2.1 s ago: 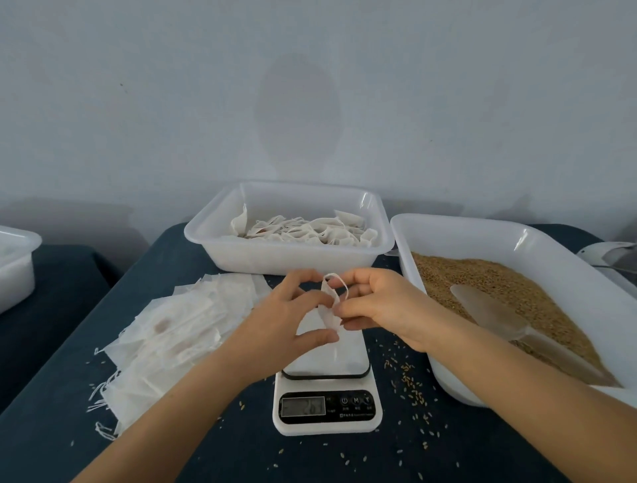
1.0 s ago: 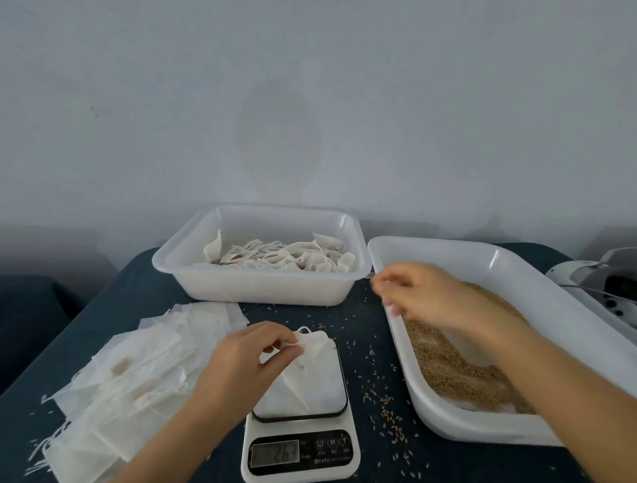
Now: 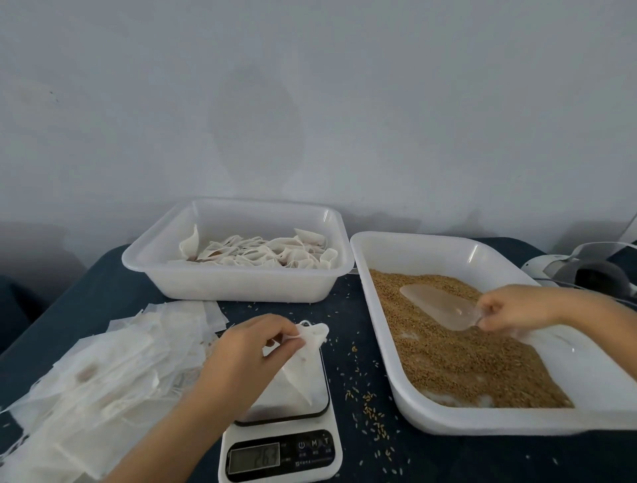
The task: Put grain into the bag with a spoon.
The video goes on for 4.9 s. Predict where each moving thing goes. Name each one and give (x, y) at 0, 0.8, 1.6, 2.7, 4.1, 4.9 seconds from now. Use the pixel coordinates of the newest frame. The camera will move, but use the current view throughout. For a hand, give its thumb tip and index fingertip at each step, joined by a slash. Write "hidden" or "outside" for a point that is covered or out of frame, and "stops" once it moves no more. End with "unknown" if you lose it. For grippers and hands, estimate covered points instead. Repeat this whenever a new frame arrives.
white drawstring bag: (303, 362) (338, 360) (333, 359) (308, 348) (317, 358) (320, 355)
clear plastic scoop: (466, 315) (549, 344) (475, 310) (397, 314) (398, 309) (372, 293)
left hand: (300, 344)/(300, 345) (337, 339)/(337, 339) (330, 341)/(331, 340) (302, 326)/(307, 330) (332, 323)/(342, 323) (322, 320)/(329, 324)
right hand: (475, 328)/(491, 329) (575, 344)/(587, 341) (480, 319)/(481, 323) (417, 319)/(407, 322) (416, 304)/(441, 300) (384, 277)/(401, 266)

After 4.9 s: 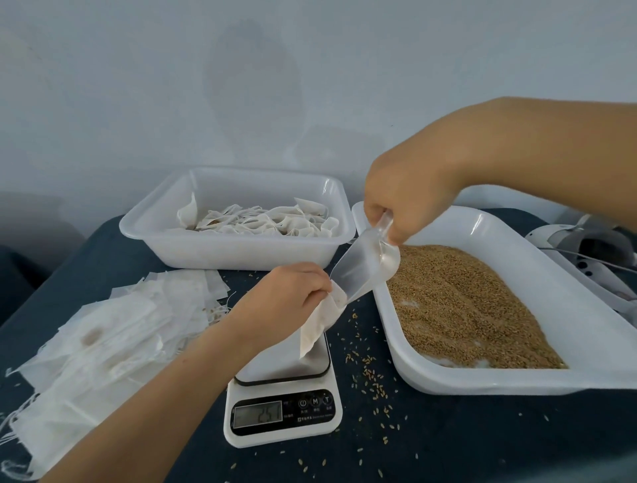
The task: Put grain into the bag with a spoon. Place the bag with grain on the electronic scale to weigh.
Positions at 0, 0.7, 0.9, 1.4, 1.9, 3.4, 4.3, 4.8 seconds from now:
white drawstring bag: (320, 319) (312, 314) (301, 317) (291, 301) (282, 299) (277, 341) (277, 317) (273, 280)
clear plastic scoop: (374, 254) (473, 287) (470, 320) (449, 317) stops
left hand: (323, 285)/(330, 289) (308, 284)/(300, 290) (310, 281)/(300, 287) (298, 281)/(295, 278) (273, 286)/(271, 282) (265, 335)/(262, 323) (268, 334)/(258, 299) (280, 288)/(276, 272)
right hand: (386, 240)/(404, 229) (481, 305)/(486, 307) (477, 339)/(489, 337) (313, 306)/(306, 234) (280, 288)/(279, 288) (282, 336)/(295, 311) (284, 302)/(281, 307) (273, 255)/(273, 258)

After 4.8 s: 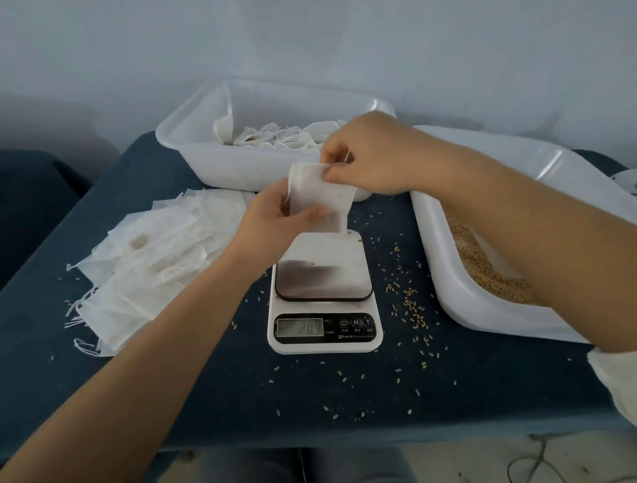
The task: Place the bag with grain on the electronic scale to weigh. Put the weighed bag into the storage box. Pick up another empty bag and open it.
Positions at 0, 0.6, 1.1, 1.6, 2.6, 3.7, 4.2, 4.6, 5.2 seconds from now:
white drawstring bag: (320, 197) (310, 84) (273, 86) hidden hidden hidden hidden hidden hidden
white drawstring bag: hidden hidden hidden hidden (183, 227) (187, 234) (198, 218) (237, 254) (253, 272)
left hand: (328, 207)/(324, 189) (285, 207)/(291, 199) (259, 209)/(266, 207) (265, 211)/(270, 208) (156, 238)/(141, 220) (159, 261)/(171, 248) (178, 241)/(186, 235) (218, 261)/(231, 251) (261, 221)/(251, 223)
right hand: (323, 168)/(321, 173) (313, 52)/(309, 56) (281, 65)/(277, 72) (294, 121)/(286, 125) (214, 223)/(209, 216) (217, 235)/(219, 231) (232, 174)/(232, 191) (246, 226)/(248, 192) (252, 255)/(255, 259)

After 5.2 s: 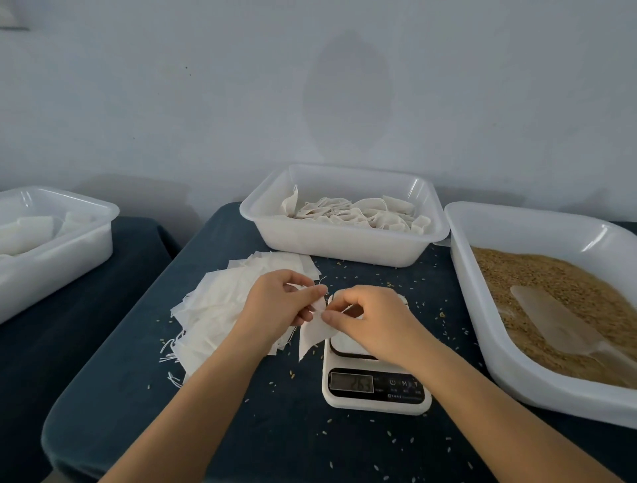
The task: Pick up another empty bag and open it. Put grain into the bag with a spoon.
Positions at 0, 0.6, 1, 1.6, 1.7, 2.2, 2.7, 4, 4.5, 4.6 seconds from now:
white drawstring bag: (315, 327) (332, 324) (345, 325) (356, 321) (358, 324) (385, 338) (406, 328) (419, 325) (441, 331) (448, 334)
clear plastic scoop: (578, 337) (578, 337) (578, 337) (578, 337) (578, 337) (578, 337) (578, 337) outside outside (629, 354)
left hand: (323, 283)/(314, 284) (335, 295)/(331, 289) (331, 302)/(351, 301) (358, 317)/(377, 320) (362, 322)/(381, 321) (381, 335)/(384, 330) (395, 323)/(398, 328) (413, 320)/(410, 327) (438, 329)/(432, 334) (441, 330)/(441, 336)
right hand: (316, 312)/(318, 315) (331, 311)/(338, 309) (359, 302)/(352, 311) (359, 322)/(366, 325) (361, 323)/(366, 323) (408, 312)/(383, 312) (531, 286)/(517, 282) outside outside outside/(636, 352)

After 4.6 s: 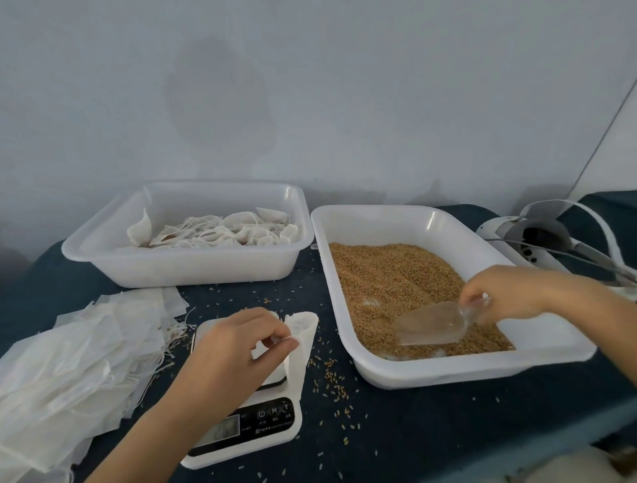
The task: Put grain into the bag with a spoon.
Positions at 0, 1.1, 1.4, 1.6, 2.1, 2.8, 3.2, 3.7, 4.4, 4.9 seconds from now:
white drawstring bag: (298, 351) (258, 322) (240, 338) (239, 346) (237, 364) (248, 361) (251, 349) (264, 347) (255, 348) (244, 339)
clear plastic scoop: (453, 320) (370, 263) (333, 288) (328, 286) (320, 279) (302, 266) (307, 248) (444, 305) (373, 277) (389, 239)
left hand: (292, 347)/(288, 356) (258, 313)/(250, 316) (245, 326)/(235, 327) (246, 332)/(232, 335) (262, 331)/(248, 331) (265, 332)/(245, 336) (259, 325)/(240, 331) (270, 327)/(254, 334) (257, 329)/(242, 338) (246, 317)/(237, 323)
right hand: (474, 326)/(457, 316) (397, 276)/(380, 259) (359, 297)/(339, 284) (355, 293)/(334, 279) (344, 275)/(321, 264) (329, 259)/(308, 245) (336, 237)/(326, 222) (451, 309)/(460, 310) (373, 272)/(377, 279) (406, 246)/(400, 239)

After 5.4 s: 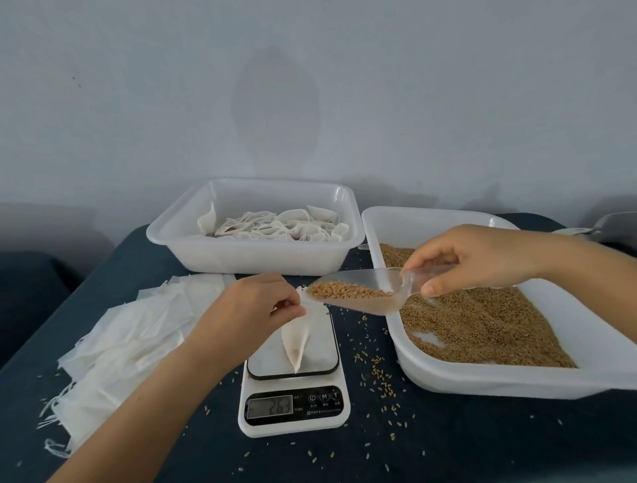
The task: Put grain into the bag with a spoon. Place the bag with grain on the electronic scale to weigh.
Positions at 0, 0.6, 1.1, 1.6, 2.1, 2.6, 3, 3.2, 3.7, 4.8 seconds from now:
white drawstring bag: (297, 334) (301, 340) (302, 341) (303, 341) (304, 340) (302, 324) (293, 326) (295, 328) (290, 310) (289, 329)
clear plastic scoop: (392, 287) (383, 273) (381, 270) (383, 270) (383, 274) (395, 277) (464, 283) (458, 311) hidden (437, 302)
left hand: (304, 306)/(297, 310) (315, 313)/(308, 314) (316, 312)/(310, 312) (318, 311)/(312, 311) (318, 309)/(311, 312) (306, 299)/(298, 301) (299, 301)/(289, 311) (301, 308)/(290, 308) (302, 273)/(291, 276) (268, 327)/(278, 321)
right hand: (418, 295)/(398, 282) (403, 270)/(383, 259) (401, 263)/(379, 250) (405, 261)/(382, 249) (405, 269)/(385, 259) (420, 290)/(400, 272) (470, 304)/(468, 291) (465, 328)/(466, 316) (299, 317)/(288, 263) (297, 342)/(303, 326)

